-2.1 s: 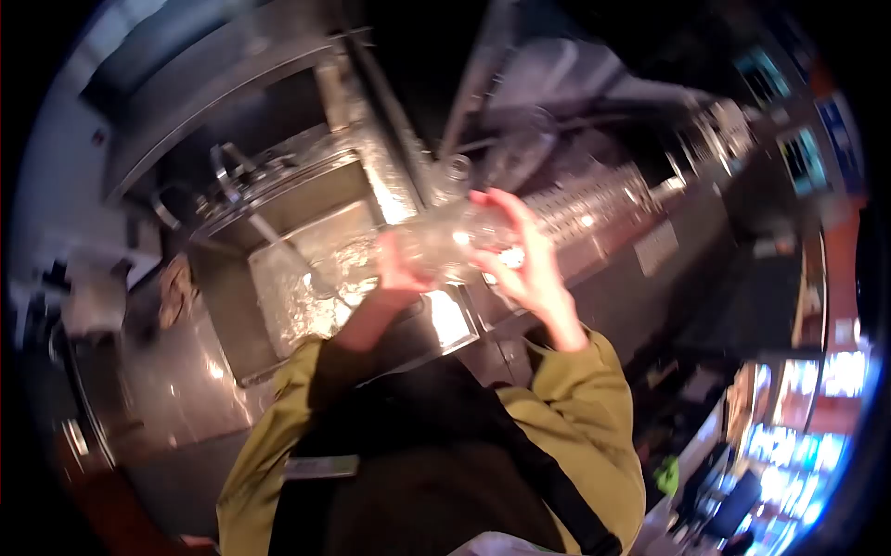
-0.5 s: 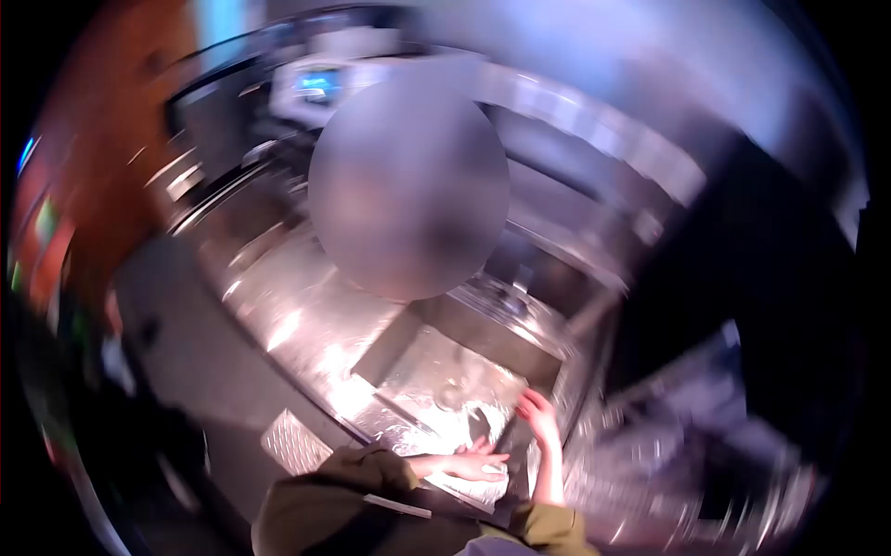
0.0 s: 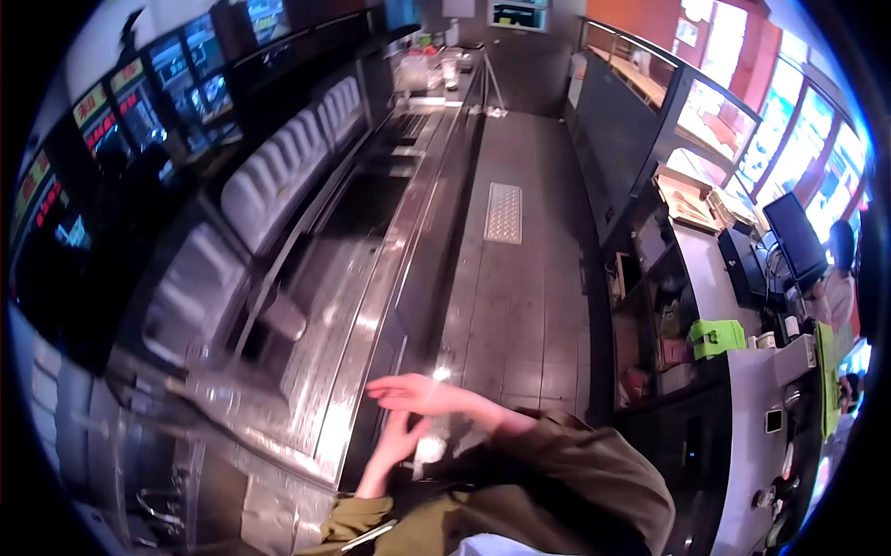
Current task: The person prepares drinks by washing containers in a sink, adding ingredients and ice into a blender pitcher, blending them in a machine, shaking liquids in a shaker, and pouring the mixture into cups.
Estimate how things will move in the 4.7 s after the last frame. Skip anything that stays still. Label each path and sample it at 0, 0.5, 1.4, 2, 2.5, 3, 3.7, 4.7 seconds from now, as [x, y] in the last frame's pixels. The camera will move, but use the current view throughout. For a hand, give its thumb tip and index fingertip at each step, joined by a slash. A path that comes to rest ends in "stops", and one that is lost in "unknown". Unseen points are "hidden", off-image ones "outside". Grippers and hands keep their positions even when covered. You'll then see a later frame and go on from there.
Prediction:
clear plastic drink cup: hidden [481, 55] [457, 64] [465, 65] [570, 209] outside hidden hidden
left hand: [430, 422]/[420, 398] [515, 254]/[503, 239] [479, 112]/[469, 115] [466, 102]/[446, 108] [537, 257]/[537, 306] outside unknown
right hand: [385, 405]/[369, 388] [495, 217]/[487, 215] [450, 81]/[463, 74] [461, 110]/[441, 106] [543, 261]/[510, 290] outside outside unknown

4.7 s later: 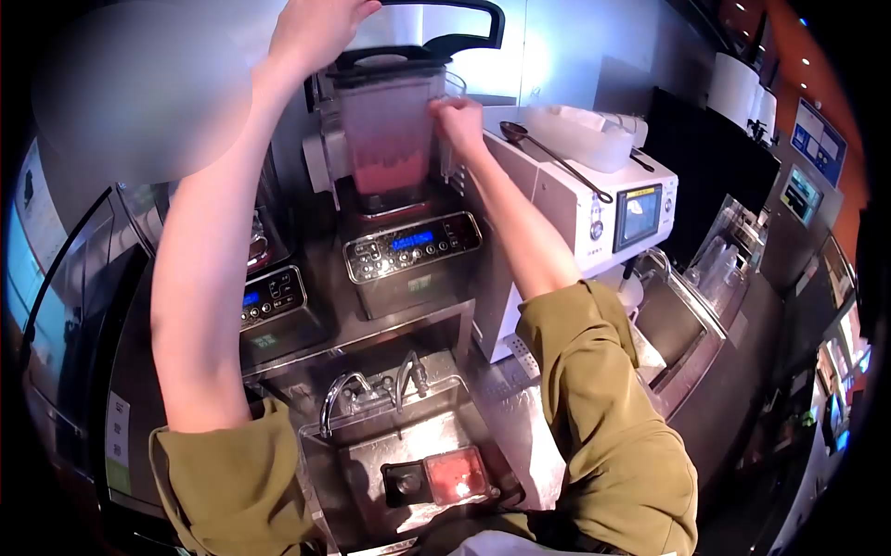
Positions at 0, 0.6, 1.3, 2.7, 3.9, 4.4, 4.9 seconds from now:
clear plastic drink cup: hidden [617, 391] [617, 391] [678, 330] [669, 325] stops
clear square blender pitcher: [388, 136] [665, 479] [734, 350] [699, 299] stops
black square blender lid: [387, 63] [543, 454] [663, 333] [630, 365] stops
left hand: [371, 7]/outside [572, 359]/[600, 342] [710, 320]/[705, 315] [683, 337]/[674, 315] [678, 328]/[669, 309] stops
right hand: [429, 110]/[432, 115] [661, 473]/[663, 464] [751, 362]/[753, 366] [709, 293]/[707, 288] stops

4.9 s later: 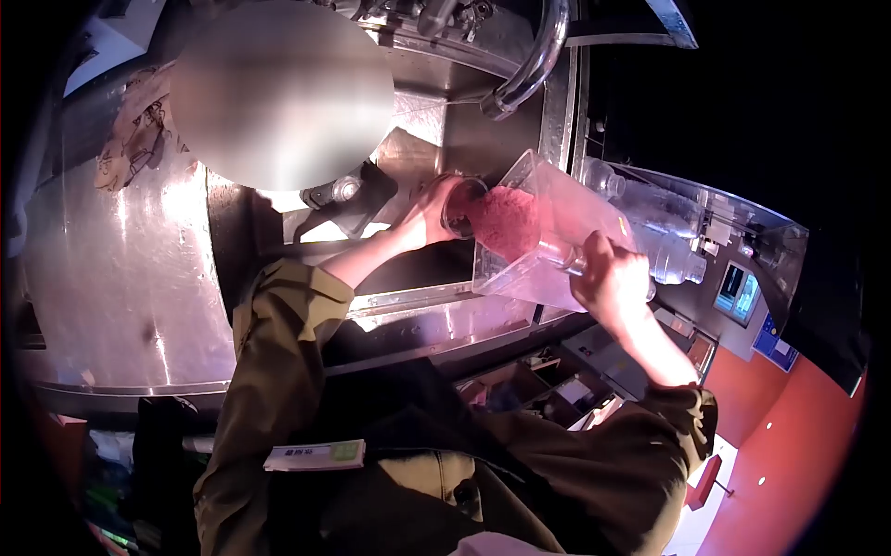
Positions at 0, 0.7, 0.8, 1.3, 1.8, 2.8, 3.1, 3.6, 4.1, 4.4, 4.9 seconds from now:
clear plastic drink cup: [464, 207] [474, 204] [473, 205] [475, 201] [473, 204] [493, 209] [524, 228] [536, 245] [429, 323] [198, 302] [124, 290]
clear square blender pitcher: [550, 234] [571, 228] [563, 229] [563, 219] [539, 212] [555, 284] [595, 443] [664, 442] outside [563, 481] [463, 404]
left hand: [467, 229]/[466, 177] [483, 231]/[480, 178] [476, 230]/[470, 176] [481, 229]/[480, 172] [480, 225]/[471, 177] [506, 232]/[491, 169] [537, 243]/[517, 168] [553, 257]/[542, 180] [448, 344]/[392, 253] [242, 347]/[137, 329] [147, 333]/[84, 339]
right hand: [585, 259]/[593, 252] [593, 263]/[601, 251] [597, 263]/[604, 253] [588, 253]/[592, 246] [576, 234]/[580, 231] [630, 284]/[635, 274] [678, 324]/[687, 323] [742, 340]/[757, 349] [730, 400]/[762, 384] [678, 335]/[684, 322] [592, 300]/[591, 304]

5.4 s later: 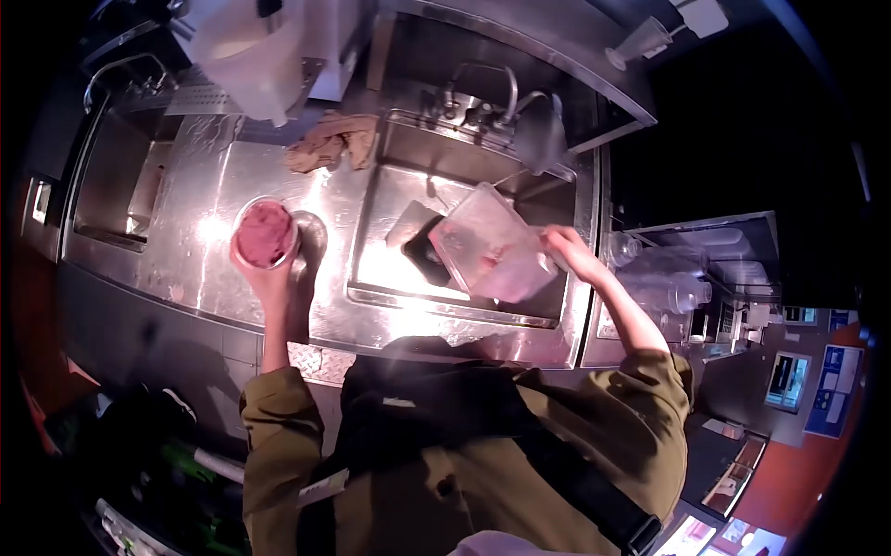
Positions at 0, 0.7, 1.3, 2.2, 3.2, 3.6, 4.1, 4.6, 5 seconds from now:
clear plastic drink cup: [266, 234] [264, 434] outside hidden hidden hidden hidden hidden hidden
clear square blender pitcher: [491, 246] [457, 215] [434, 202] hidden [470, 202] [516, 207] [488, 214] [476, 213] [455, 227]
black square blender lid: [426, 252] [426, 252] [426, 252] [426, 252] [426, 252] [426, 252] [448, 250] [467, 248] [469, 262]
chrome faucet handle: hidden [493, 129] hidden hidden [534, 132] stops
left hand: [295, 241]/[236, 231] [275, 423]/[244, 441] [305, 553]/outside outside [493, 211]/[490, 211] [493, 209]/[482, 194] [481, 215]/[476, 193] [477, 219]/[471, 191] [480, 229]/[472, 215]
right hand: [545, 238]/[540, 238] [494, 242]/[491, 227] [543, 175]/[541, 153] [474, 353]/[474, 336] [547, 145]/[542, 131] [509, 219]/[507, 212] [475, 254]/[469, 260] [491, 262]/[489, 263] [482, 264]/[483, 262]

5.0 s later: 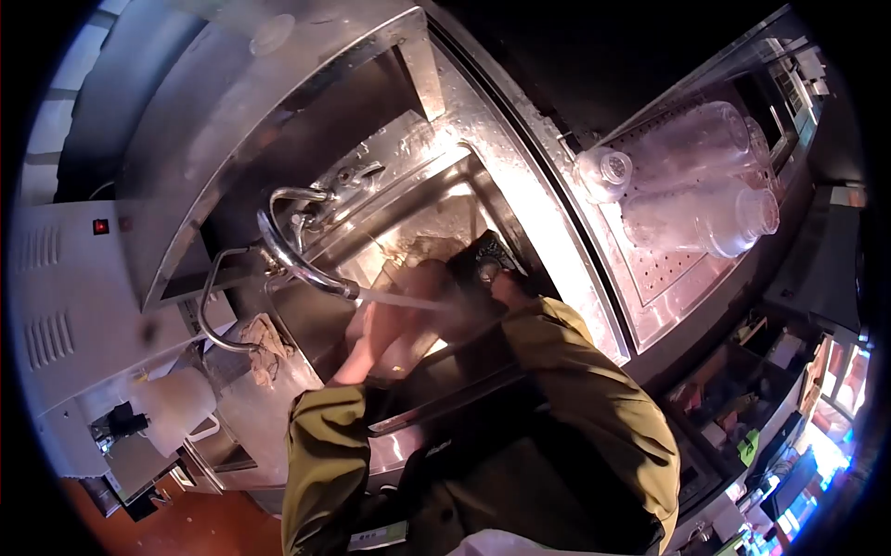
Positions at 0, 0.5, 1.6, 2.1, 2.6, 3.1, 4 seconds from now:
clear square blender pitcher: [404, 313] [413, 332] [303, 379] [405, 330] [413, 335] [660, 467] hidden
black square blender lid: [482, 270] [448, 223] [454, 293] [463, 173] [505, 363] [709, 283] hidden
left hand: [414, 314]/[399, 303] [457, 320]/[447, 311] [310, 406]/[313, 386] [416, 343]/[399, 307] [376, 315]/[385, 312] [671, 370]/[664, 364] [857, 226]/[854, 212]
right hand: [482, 282]/[485, 274] [457, 238]/[466, 232] [461, 284]/[455, 281] [384, 192]/[384, 175] [525, 415]/[544, 385] [706, 332]/[712, 330] [799, 282]/[794, 281]

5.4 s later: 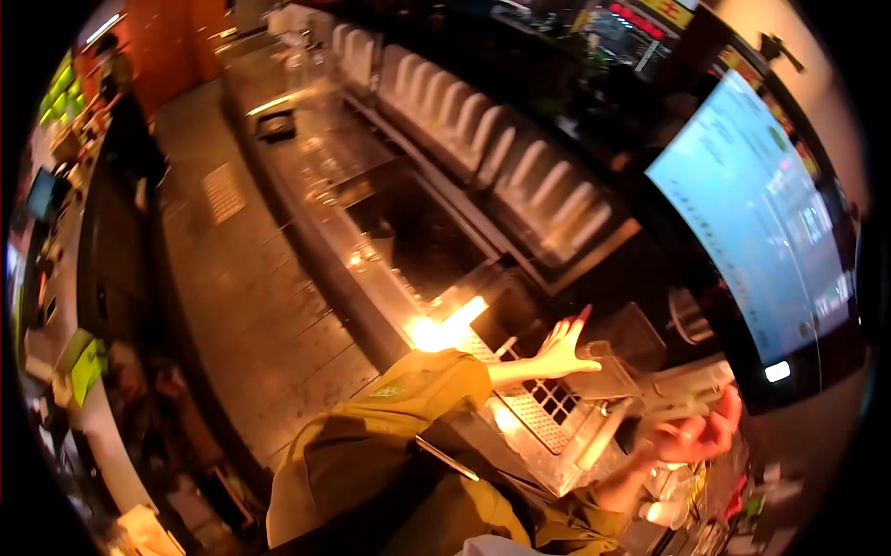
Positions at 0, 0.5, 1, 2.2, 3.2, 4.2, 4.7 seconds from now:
clear open shaker cup: [328, 68] [328, 68] [323, 76] [244, 236] [286, 153] [311, 103] [332, 102]
clear square blender pitcher: [620, 352] [570, 297] stops
metal ice scoop: hidden hidden hidden [376, 223] [430, 249] [426, 224] [423, 210]
left hand: [598, 365]/[588, 309] [283, 114]/[284, 112] [295, 86]/[297, 89] [230, 209]/[217, 211] [267, 135]/[259, 127] [303, 102]/[296, 95] [308, 128]/[313, 121]
right hand: [704, 420]/[719, 410] [333, 154]/[339, 149] [312, 53]/[330, 41] [364, 229]/[368, 232] [428, 246]/[435, 253] [403, 244]/[406, 248] [429, 231]/[425, 232]

